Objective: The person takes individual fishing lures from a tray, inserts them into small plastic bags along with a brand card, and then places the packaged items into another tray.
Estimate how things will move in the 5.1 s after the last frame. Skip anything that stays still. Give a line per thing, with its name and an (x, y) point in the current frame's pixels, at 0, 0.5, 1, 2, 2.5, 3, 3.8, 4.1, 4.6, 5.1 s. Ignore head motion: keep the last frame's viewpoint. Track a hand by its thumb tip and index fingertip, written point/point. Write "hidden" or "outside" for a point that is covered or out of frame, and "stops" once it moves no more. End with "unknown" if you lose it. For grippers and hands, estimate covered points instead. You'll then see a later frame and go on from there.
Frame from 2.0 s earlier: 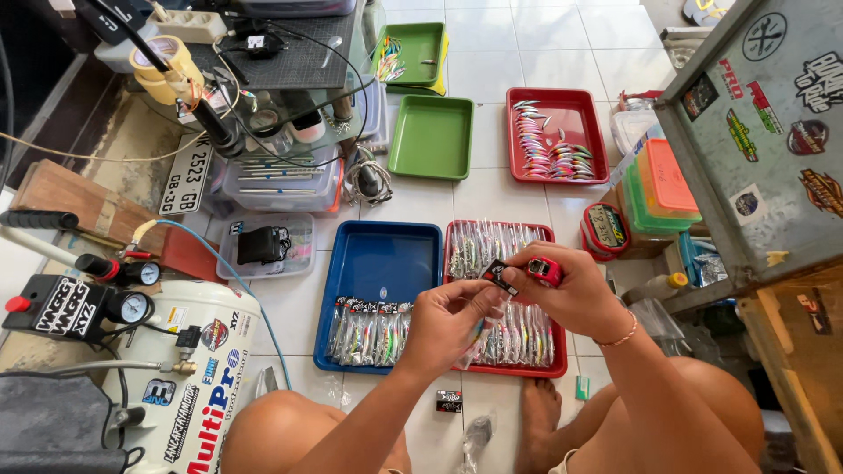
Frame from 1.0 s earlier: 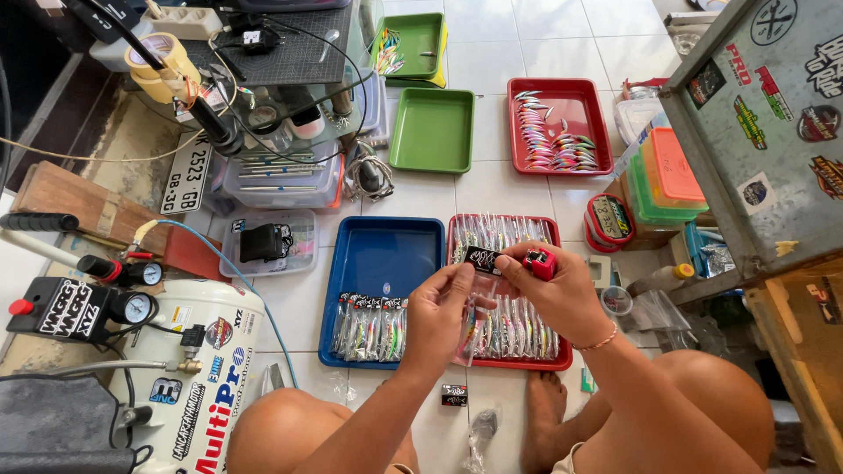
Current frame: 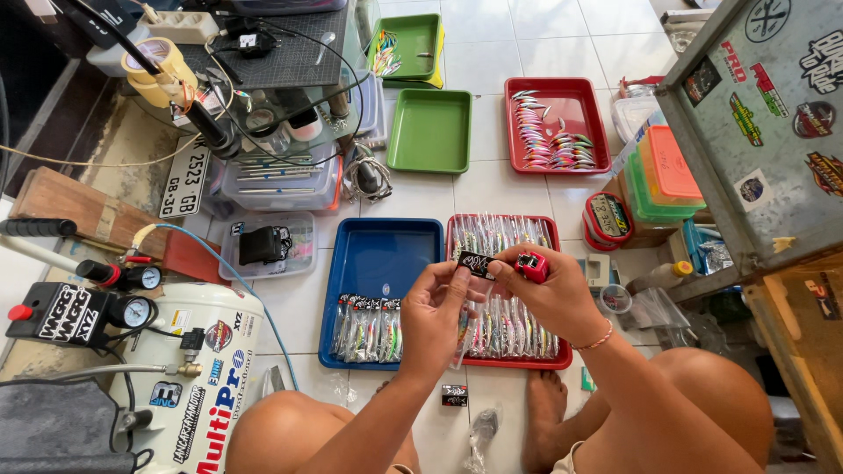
red stapler: (532, 266) (531, 264) (547, 245) (513, 251) (519, 247) (519, 263) (525, 264) (528, 267) (525, 263) (533, 257)
fishing lure in clear bag: (465, 321) (464, 322) (463, 323) (458, 318) (461, 318) (462, 328) (436, 306) (399, 298) (345, 331) (341, 328)
black brand card: (477, 265) (476, 264) (476, 264) (479, 269) (483, 268) (474, 276) (436, 250) (387, 259) (349, 298) (346, 295)
left hand: (464, 273)/(470, 272) (465, 273)/(467, 270) (463, 272)/(464, 269) (474, 279)/(472, 273) (475, 275)/(477, 277) (470, 268)/(473, 266) (434, 256)/(440, 265) (397, 269)/(400, 275) (357, 307)/(353, 302) (457, 240)/(477, 247)
right hand: (495, 267)/(494, 270) (492, 266)/(492, 272) (581, 217)/(536, 218) (509, 260)/(506, 232) (515, 248)/(505, 231) (484, 271)/(483, 265) (531, 220)/(507, 255) (535, 222)/(522, 268) (541, 225)/(511, 253) (558, 219)/(517, 243)

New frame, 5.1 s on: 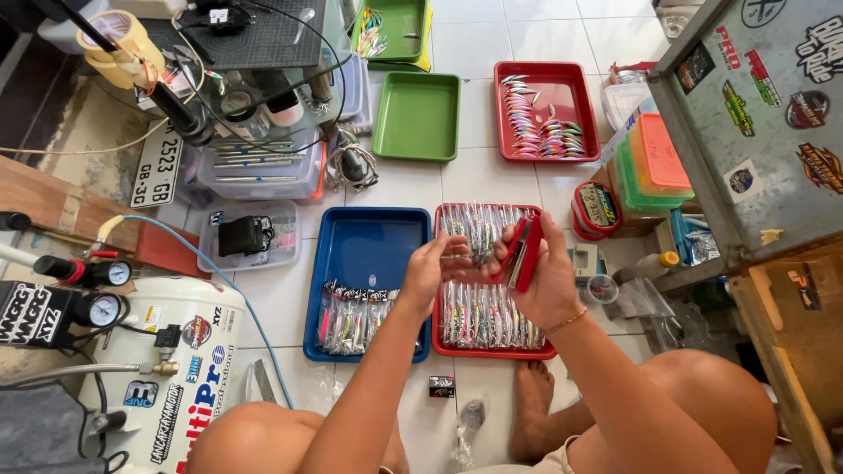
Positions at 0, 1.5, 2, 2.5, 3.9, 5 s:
red stapler: (523, 253) (517, 271) (544, 263) (474, 287) (430, 251) (369, 267)
small green staple box: (570, 375) (570, 375) (570, 375) (570, 375) hidden (585, 276)
left hand: (444, 233)/(465, 240) (431, 257)/(487, 230) (398, 253)/(441, 229) (486, 286)/(479, 259) (411, 238)/(406, 236) (378, 249)/(371, 252)
right hand: (549, 213)/(507, 238) (567, 241)/(502, 250) (570, 227)/(534, 274) (476, 303)/(464, 269) (504, 238)/(494, 232) (567, 275)/(584, 274)

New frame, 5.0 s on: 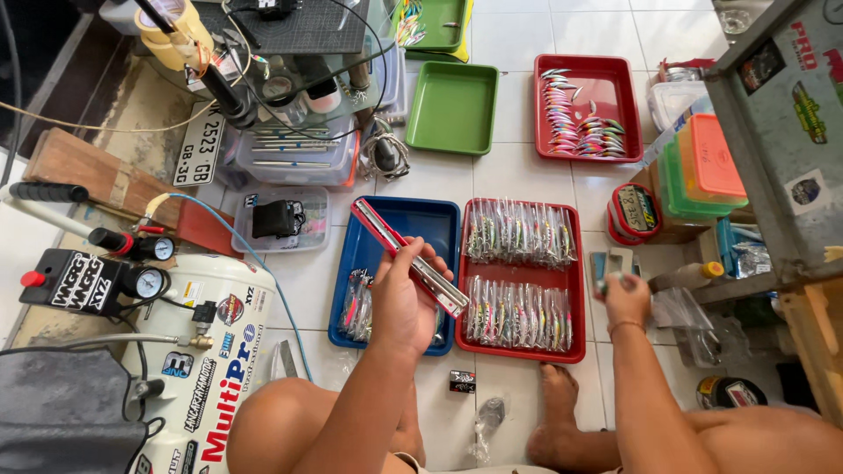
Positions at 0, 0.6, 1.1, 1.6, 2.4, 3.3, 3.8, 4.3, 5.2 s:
red stapler: (410, 257) (465, 281) (460, 294) (454, 302) (447, 302) (450, 302) (455, 303) (448, 287) (447, 287)
small green staple box: (627, 280) (535, 283) (533, 291) (529, 276) (514, 276) (512, 276) (517, 282) (512, 272) (512, 268)
left hand: (419, 239)/(412, 242) (509, 277)/(505, 270) (500, 289)/(498, 269) (516, 276)/(516, 263) (505, 264)/(498, 267) (500, 260)/(498, 266) (509, 262)/(505, 270) (489, 252)/(495, 265) (490, 259)/(497, 269)
right hand: (605, 278)/(622, 278) (528, 302)/(538, 257) (533, 313)/(544, 275) (544, 281)/(545, 269) (544, 276)/(537, 260) (532, 285)/(531, 263) (536, 293)/(536, 270) (558, 278)/(556, 266) (559, 245)/(537, 275)

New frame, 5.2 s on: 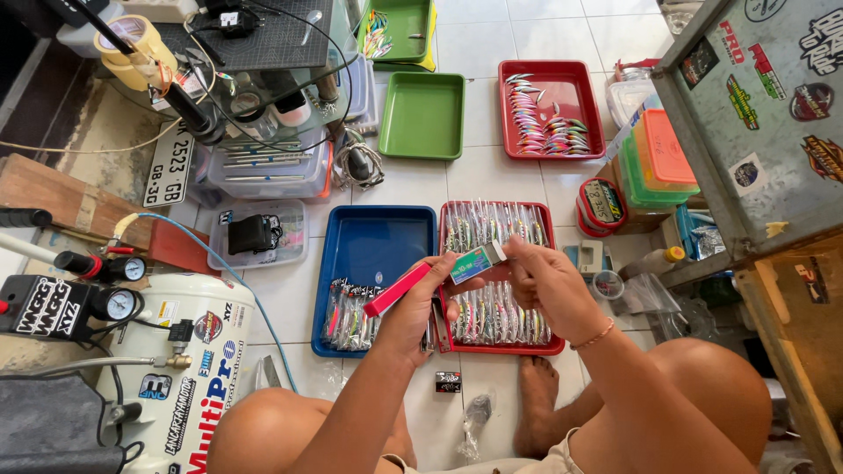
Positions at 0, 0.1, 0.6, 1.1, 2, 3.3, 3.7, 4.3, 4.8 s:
red stapler: (414, 286) (414, 286) (414, 292) (408, 286) (413, 289) (391, 277) (399, 278) (414, 285) (413, 285)
small green staple box: (474, 263) (473, 265) (476, 273) (473, 262) (492, 377) stops
left hand: (452, 256)/(460, 266) (453, 255)/(460, 265) (463, 262)/(462, 266) (441, 251)/(438, 252) (429, 245)/(404, 260) (357, 234)/(390, 231) (358, 236)/(395, 235) (379, 241)/(413, 240) (376, 245)/(411, 243)
right hand: (516, 238)/(498, 269) (505, 246)/(490, 263) (488, 274)/(490, 274) (487, 257)/(482, 274) (451, 305)/(445, 295) (479, 305)/(468, 295) (481, 286)/(463, 241) (468, 287)/(469, 277) (463, 302)/(470, 288)

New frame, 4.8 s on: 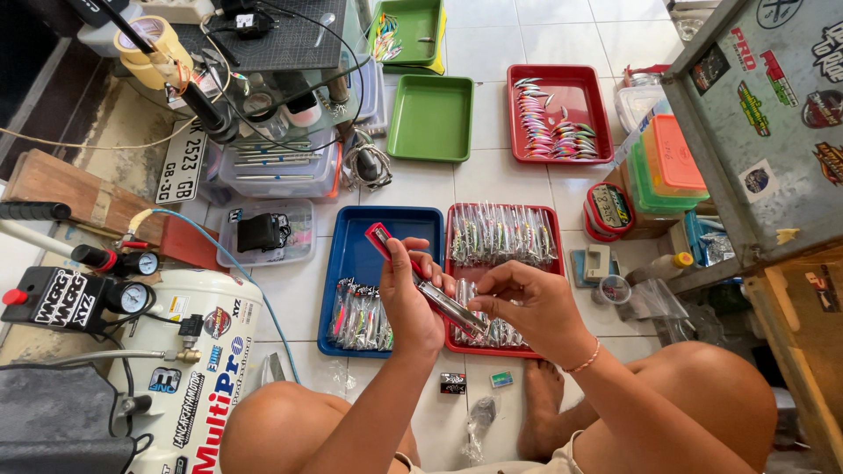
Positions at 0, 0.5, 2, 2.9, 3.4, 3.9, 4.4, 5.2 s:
red stapler: (425, 283) (428, 287) (498, 294) (498, 286) (479, 325) (474, 271) (451, 376) (542, 221)
pink fishing lure in clear bag: hidden hidden hidden hidden (465, 322) (456, 252) (407, 258) (432, 271)
black brand card: (452, 382) (452, 382) (452, 382) (452, 382) (452, 382) (452, 382) (447, 382) (500, 221)
left hand: (390, 243)/(424, 242) (397, 257)/(426, 256) (508, 310)/(507, 277) (465, 272)/(462, 235) (460, 263)/(456, 230) (457, 259)/(419, 229) (399, 220)/(409, 227) (442, 238)/(437, 225)
right hand: (475, 302)/(482, 288) (466, 312)/(472, 310) (517, 253)/(478, 300) (481, 291)/(487, 304) (462, 340)/(480, 335) (437, 283)/(453, 273) (459, 380)/(449, 369) (508, 220)/(505, 213)

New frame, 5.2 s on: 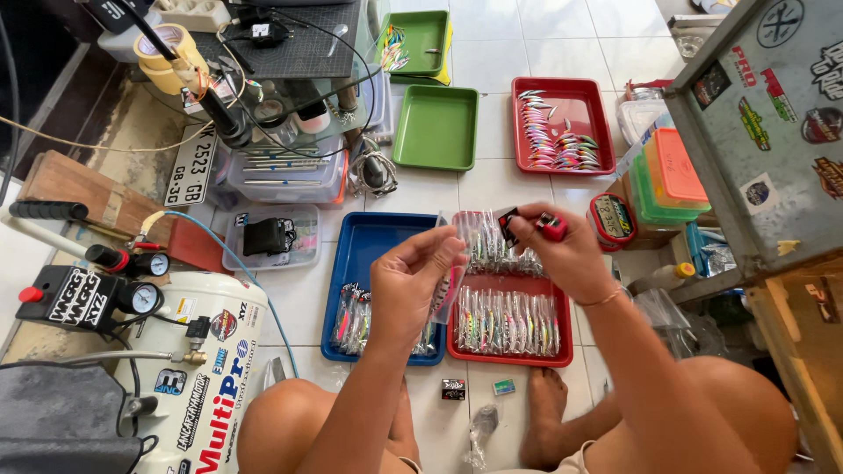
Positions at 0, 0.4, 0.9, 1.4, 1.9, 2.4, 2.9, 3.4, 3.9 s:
red stapler: (551, 228) (563, 256) (566, 251) (563, 256) (569, 256) (553, 270) (555, 259) (595, 246) (587, 260)
pink fishing lure in clear bag: (445, 274) (478, 301) (487, 306) (489, 300) (493, 301) (487, 303) (483, 302) (507, 277) (508, 293)
black brand card: (510, 226) (523, 263) (508, 256) (511, 252) (517, 262) (512, 257) (507, 252) (546, 245) (538, 262)
left hand: (455, 241)/(450, 229) (516, 280)/(512, 273) (502, 266)/(504, 264) (500, 266)/(500, 261) (509, 271)/(505, 264) (511, 279)/(513, 271) (495, 265)/(498, 260) (281, 400)/(286, 404) (338, 461)/(308, 415)
right hand: (517, 226)/(514, 219) (522, 261)/(522, 257) (516, 260)/(514, 245) (524, 251)/(523, 242) (520, 253)/(519, 232) (505, 269)/(502, 265) (512, 261)/(510, 250) (549, 248)/(553, 243) (541, 262)/(543, 252)

